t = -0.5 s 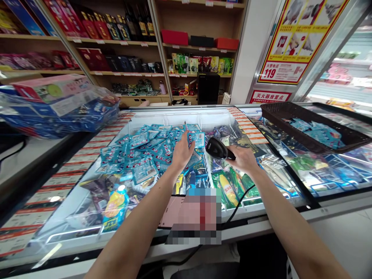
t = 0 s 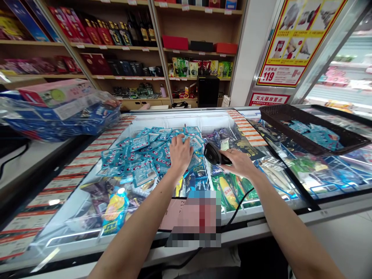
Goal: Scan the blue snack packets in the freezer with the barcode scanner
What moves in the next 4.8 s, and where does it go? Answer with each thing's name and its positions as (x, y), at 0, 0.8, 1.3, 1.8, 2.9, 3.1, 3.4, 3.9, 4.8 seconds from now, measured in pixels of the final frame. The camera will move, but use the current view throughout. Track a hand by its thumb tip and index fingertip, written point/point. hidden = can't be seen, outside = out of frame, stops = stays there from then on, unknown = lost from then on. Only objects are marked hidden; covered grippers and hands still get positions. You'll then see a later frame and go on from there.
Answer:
black corded barcode scanner: (215, 155) (209, 162) (209, 162) (209, 162) (194, 140) (176, 142) (170, 132) (184, 140) (183, 147)
blue snack packet: (196, 143) hidden hidden hidden hidden hidden hidden (207, 148) (211, 144)
left hand: (192, 146)/(191, 138) (190, 155)/(174, 124) (139, 140)/(158, 180) (169, 152)/(177, 176) (186, 155)/(192, 148) (180, 150)/(182, 147) (171, 145)/(171, 137) (182, 150)/(180, 140) (174, 156)/(177, 148)
right hand: (221, 165)/(219, 152) (218, 154)/(224, 126) (246, 133)/(228, 173) (219, 144)/(216, 153) (185, 159)/(187, 150) unknown

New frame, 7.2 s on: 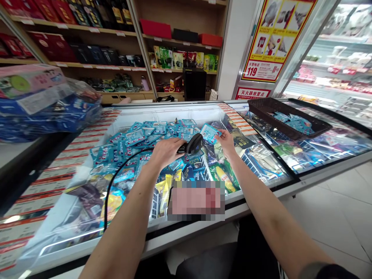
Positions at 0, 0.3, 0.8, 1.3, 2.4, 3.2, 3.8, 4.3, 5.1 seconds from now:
black corded barcode scanner: (192, 145) (192, 144) (188, 139) (187, 135) (188, 137) (193, 140) (194, 142) stops
blue snack packet: (210, 134) (213, 130) (230, 132) stops
blue snack packet: hidden hidden hidden hidden (204, 145) (214, 134) (209, 136) (210, 136) (213, 132)
left hand: (184, 152)/(185, 144) (183, 151)/(185, 143) (180, 147)/(181, 138) (179, 145)/(180, 134) (181, 147)/(182, 136) (185, 150)/(187, 140) stops
right hand: (216, 136)/(218, 132) (220, 134)/(224, 129) (233, 135)/(236, 132) (222, 136)/(224, 135) (208, 146)/(213, 141) (215, 139)/(223, 127) (217, 136)/(216, 131) (217, 136)/(217, 131) (221, 135)/(221, 129)

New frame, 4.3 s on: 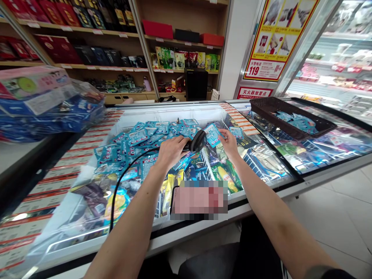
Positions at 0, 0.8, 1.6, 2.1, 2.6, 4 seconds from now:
black corded barcode scanner: (196, 142) (197, 143) (198, 142) (196, 140) (190, 137) (187, 137)
blue snack packet: (212, 136) (215, 132) (216, 131) (220, 130) (229, 136) (226, 136)
left hand: (188, 151)/(190, 141) (188, 151)/(190, 142) (189, 151)/(190, 142) (188, 150)/(189, 140) (183, 147)/(183, 137) (181, 147)/(180, 138)
right hand: (220, 135)/(219, 130) (223, 134)/(223, 129) (223, 134)/(223, 130) (228, 134)/(228, 127) (232, 136)/(235, 133) (204, 145)/(204, 137)

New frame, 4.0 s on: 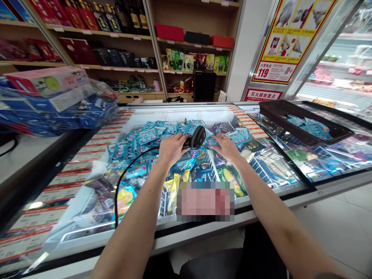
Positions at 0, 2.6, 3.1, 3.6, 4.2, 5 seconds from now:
black corded barcode scanner: (196, 138) (204, 146) (202, 143) (201, 143) (195, 139) (195, 139)
blue snack packet: (212, 143) hidden (236, 133) stops
left hand: (189, 147)/(189, 138) (195, 152)/(197, 144) (193, 151)/(195, 142) (193, 150)/(194, 142) (187, 147)/(187, 139) (187, 148)/(188, 139)

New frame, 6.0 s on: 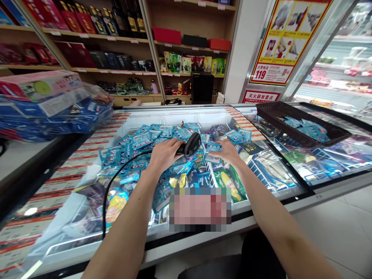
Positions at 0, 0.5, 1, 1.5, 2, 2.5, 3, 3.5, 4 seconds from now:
black corded barcode scanner: (191, 144) (194, 146) (197, 149) (197, 149) (196, 148) (195, 148) (195, 148) (191, 144) (191, 145)
blue snack packet: (213, 150) (218, 136) (217, 135) (217, 135) (227, 132) (232, 135) stops
right hand: (209, 153)/(215, 143) (224, 137)/(224, 137) (222, 140)/(223, 138) (221, 140)/(222, 137) (231, 137)/(232, 135) (233, 139)/(242, 132) (231, 144)/(231, 140) (213, 147)/(212, 136) (214, 147)/(210, 145)

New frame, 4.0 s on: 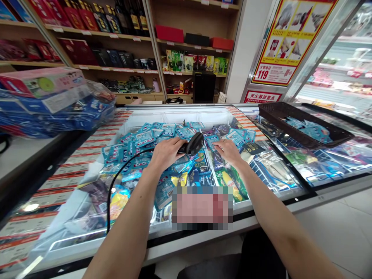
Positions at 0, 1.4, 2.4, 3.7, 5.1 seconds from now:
blue snack packet: (212, 143) (219, 134) (216, 134) (240, 149) (240, 149)
right hand: (217, 146)/(212, 144) (226, 136)/(227, 134) (225, 138)/(228, 139) (252, 142)/(253, 139) (203, 138)/(203, 129)

